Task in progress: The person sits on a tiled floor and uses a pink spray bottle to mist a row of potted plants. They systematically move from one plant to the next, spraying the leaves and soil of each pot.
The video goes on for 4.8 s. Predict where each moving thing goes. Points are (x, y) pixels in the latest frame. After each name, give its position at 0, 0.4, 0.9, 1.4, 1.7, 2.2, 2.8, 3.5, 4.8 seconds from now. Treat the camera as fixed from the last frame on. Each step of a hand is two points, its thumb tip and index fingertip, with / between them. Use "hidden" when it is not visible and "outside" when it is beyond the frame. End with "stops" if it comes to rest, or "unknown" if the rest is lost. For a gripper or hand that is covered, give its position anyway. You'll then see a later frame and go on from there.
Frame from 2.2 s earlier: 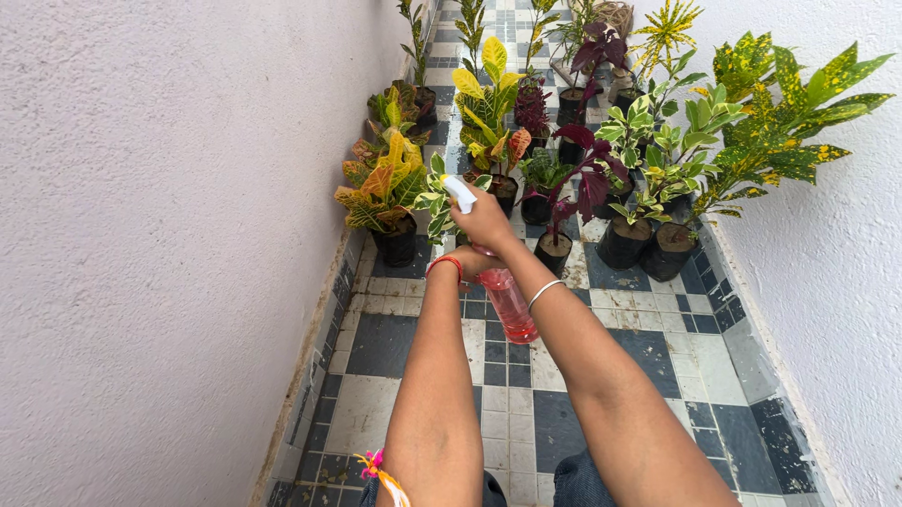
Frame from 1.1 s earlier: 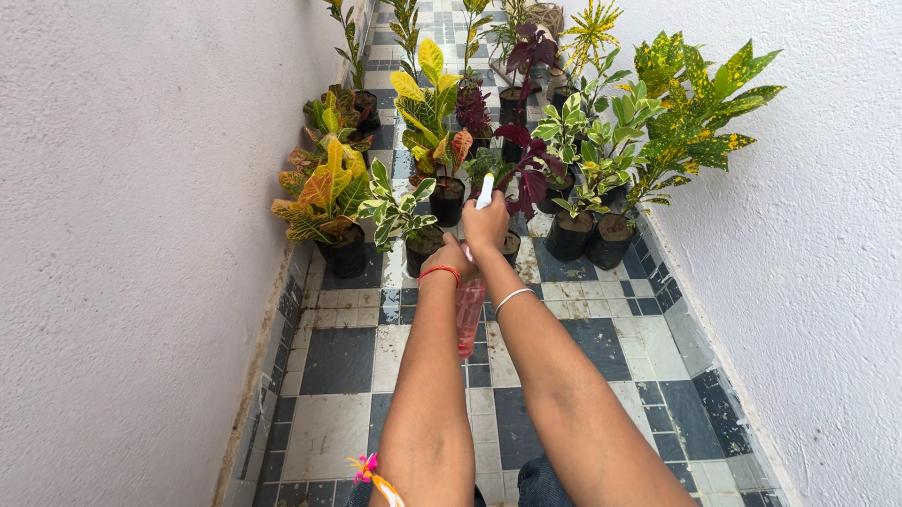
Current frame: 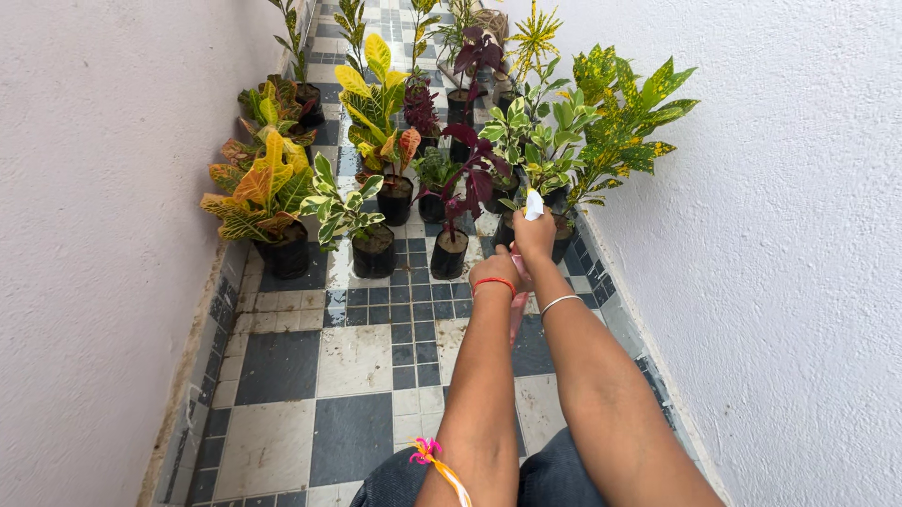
pink spray bottle with white and yellow nozzle: (521, 268) (519, 267) (544, 234) (547, 260) (547, 262) (546, 265) (543, 269) (528, 278) (518, 276)
left hand: (525, 277)/(499, 256) (525, 272)/(498, 249) (541, 235)/(526, 222) (546, 265)/(530, 248) (542, 265)/(530, 249) (542, 263)/(532, 251) (534, 268)/(526, 257) (522, 285)/(511, 266) (509, 273)/(503, 261)
right hand: (521, 208)/(528, 208) (522, 203)/(527, 204) (561, 174)/(569, 172) (568, 203)/(574, 204) (569, 207)/(575, 208) (577, 206)/(580, 211) (568, 215)/(573, 218) (543, 227)/(550, 231) (529, 218)/(535, 220)

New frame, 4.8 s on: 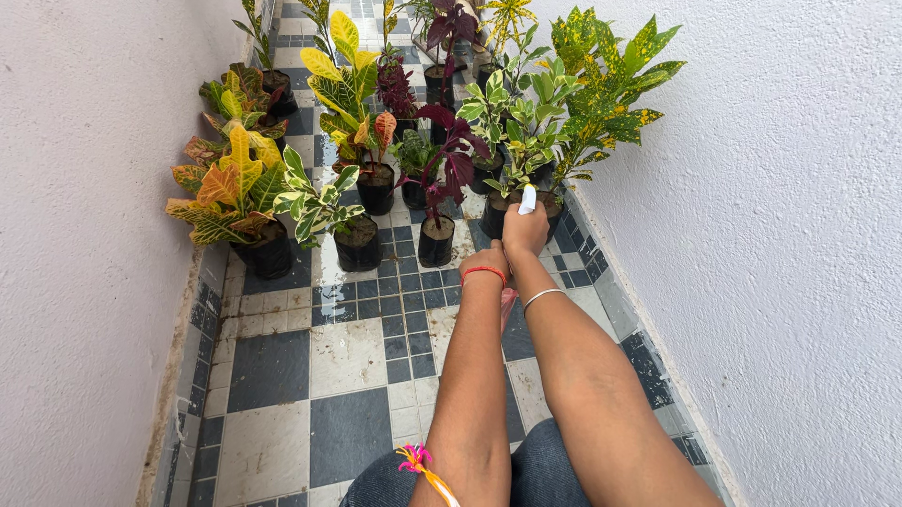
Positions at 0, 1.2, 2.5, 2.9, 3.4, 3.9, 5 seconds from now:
pink spray bottle with white and yellow nozzle: (510, 265) (492, 273) (462, 318) (426, 364) (432, 369) (444, 349) (375, 331)
left hand: (501, 262)/(494, 250) (493, 258)/(465, 241) (469, 315)/(447, 296) (447, 376)/(415, 353) (456, 381)/(429, 372) (465, 376)/(433, 356) (379, 357)/(331, 309)
right hand: (518, 204)/(524, 206) (473, 199)/(477, 190) (456, 249)/(464, 250) (423, 302)/(428, 297) (421, 305)/(428, 300) (433, 289)/(444, 272) (382, 299)/(376, 300)

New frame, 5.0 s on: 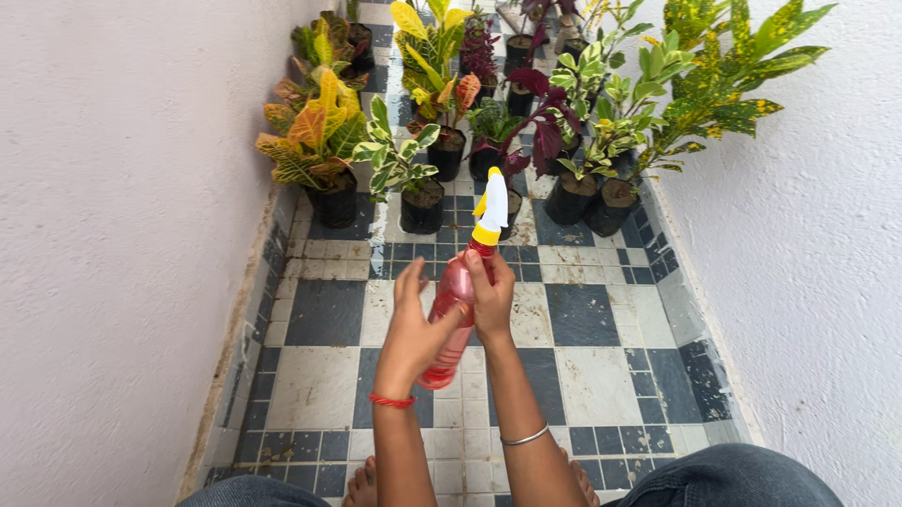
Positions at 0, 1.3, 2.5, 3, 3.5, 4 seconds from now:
pink spray bottle with white and yellow nozzle: (459, 286) (438, 309) (438, 324) (414, 317) (379, 311) (383, 326)
left hand: (464, 310)/(422, 258) (437, 232)/(433, 241) (434, 247)/(428, 257) (404, 243)/(402, 249) (354, 235)/(353, 244) (356, 248)/(355, 258)
right hand: (471, 255)/(462, 257) (453, 276)/(438, 292) (447, 290)/(433, 296) (419, 284)/(410, 287) (379, 278)/(369, 282) (383, 290)/(370, 294)

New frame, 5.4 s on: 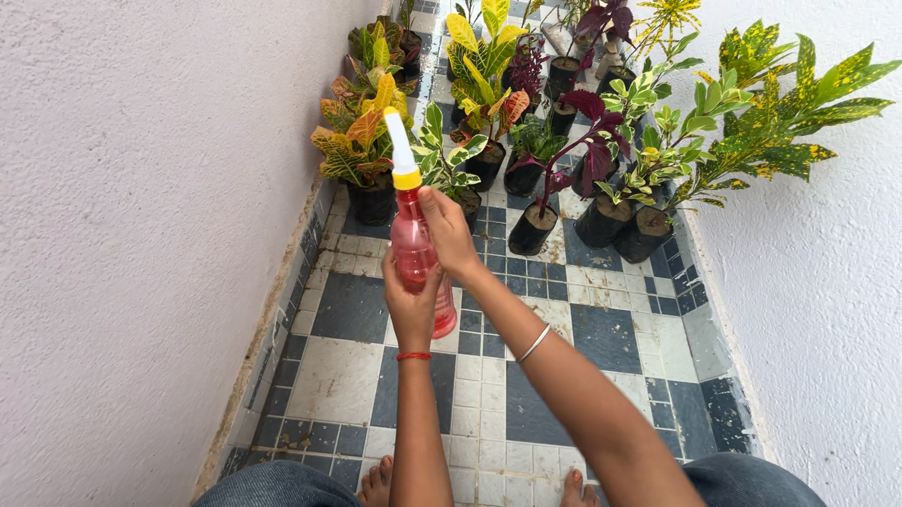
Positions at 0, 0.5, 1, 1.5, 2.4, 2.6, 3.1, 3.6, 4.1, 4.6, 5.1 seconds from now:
pink spray bottle with white and yellow nozzle: (414, 237) (442, 252) (426, 265) (427, 279) (436, 294) (436, 295) (457, 299) (477, 300) (478, 304) (480, 306) (482, 311)
left hand: (442, 264)/(405, 245) (471, 272)/(440, 255) (462, 274)/(412, 250) (456, 283)/(413, 263) (459, 296)/(423, 282) (458, 298)/(424, 283) (484, 307)/(449, 287) (505, 310)/(470, 288) (502, 314)/(471, 294) (503, 318)/(474, 297) (501, 320)/(474, 301)
right hand: (419, 191)/(411, 204) (413, 200)/(428, 162) (389, 222)/(402, 180) (392, 218)/(400, 210) (398, 234)/(405, 228) (403, 236)/(409, 231) (437, 239)/(441, 230) (463, 240)/(468, 233) (467, 246)/(470, 241) stops

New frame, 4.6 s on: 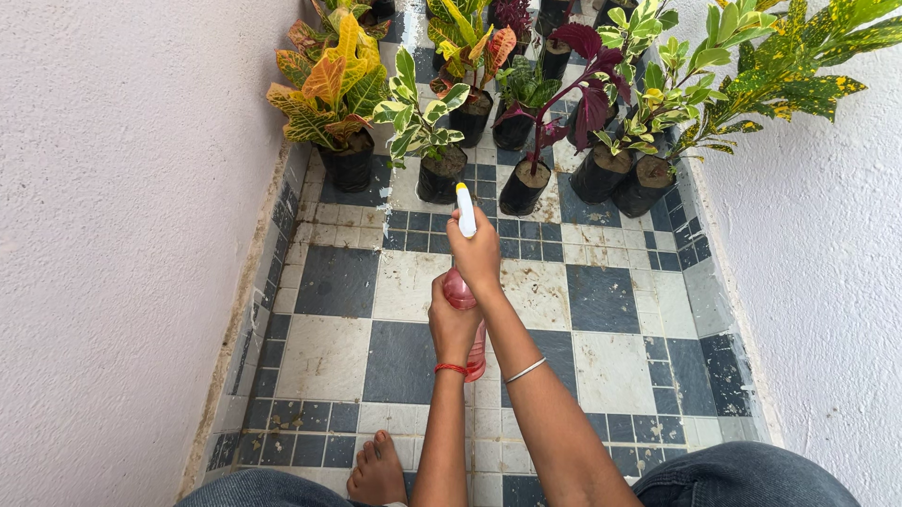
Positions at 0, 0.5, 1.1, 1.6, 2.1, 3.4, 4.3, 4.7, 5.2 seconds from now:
pink spray bottle with white and yellow nozzle: (461, 286) (464, 290) (464, 285) (534, 280) (520, 285) (593, 272) (587, 288) (609, 269) (470, 148)
left hand: (487, 296)/(455, 275) (485, 298)/(455, 280) (489, 296)/(458, 275) (562, 304)/(532, 262) (544, 308)/(515, 273) (612, 298)/(590, 255) (607, 317)/(583, 273) (630, 298)/(600, 250) (499, 163)/(459, 112)
right hand: (452, 222)/(454, 217) (448, 225)/(452, 220) (446, 222)/(449, 213) (554, 210)/(559, 207) (536, 219)/(536, 216) (632, 203)/(634, 201) (615, 224)/(621, 220) (643, 193)/(652, 189) (437, 65)/(447, 57)

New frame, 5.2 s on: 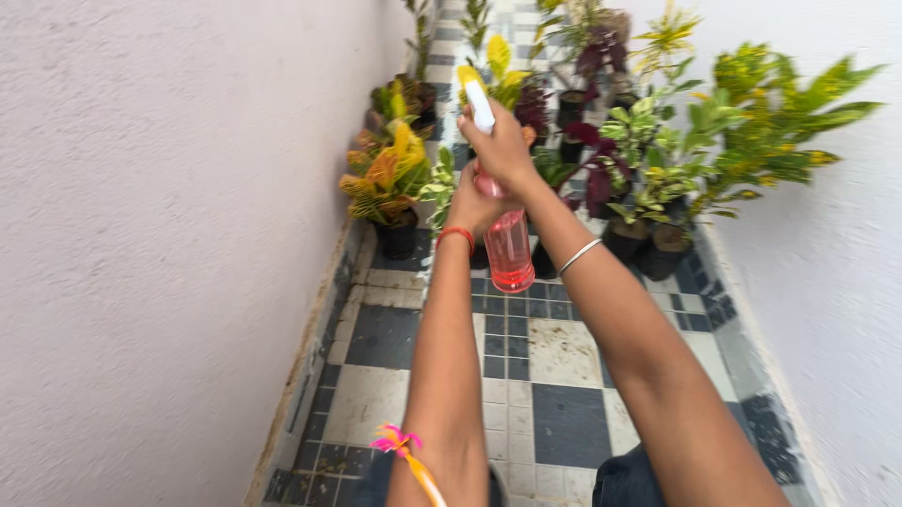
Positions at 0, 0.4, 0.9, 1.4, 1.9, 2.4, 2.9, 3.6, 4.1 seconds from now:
pink spray bottle with white and yellow nozzle: (496, 193) (469, 226) (465, 230) (470, 228) (499, 215) (547, 235) (535, 251) (524, 219) (520, 220)
left hand: (524, 205)/(484, 161) (492, 218)/(473, 212) (491, 219)/(467, 216) (497, 225)/(470, 217) (524, 221)/(460, 199) (570, 232)/(521, 219) (558, 248)/(511, 228) (546, 237)/(505, 188) (545, 235)/(515, 208)
right hand: (462, 124)/(470, 116) (427, 156)/(433, 154) (426, 160)/(428, 159) (432, 158)/(434, 158) (489, 140)/(491, 144) (530, 166)/(530, 174) (523, 177)/(524, 181) (533, 157)/(551, 151) (517, 153)/(536, 148)

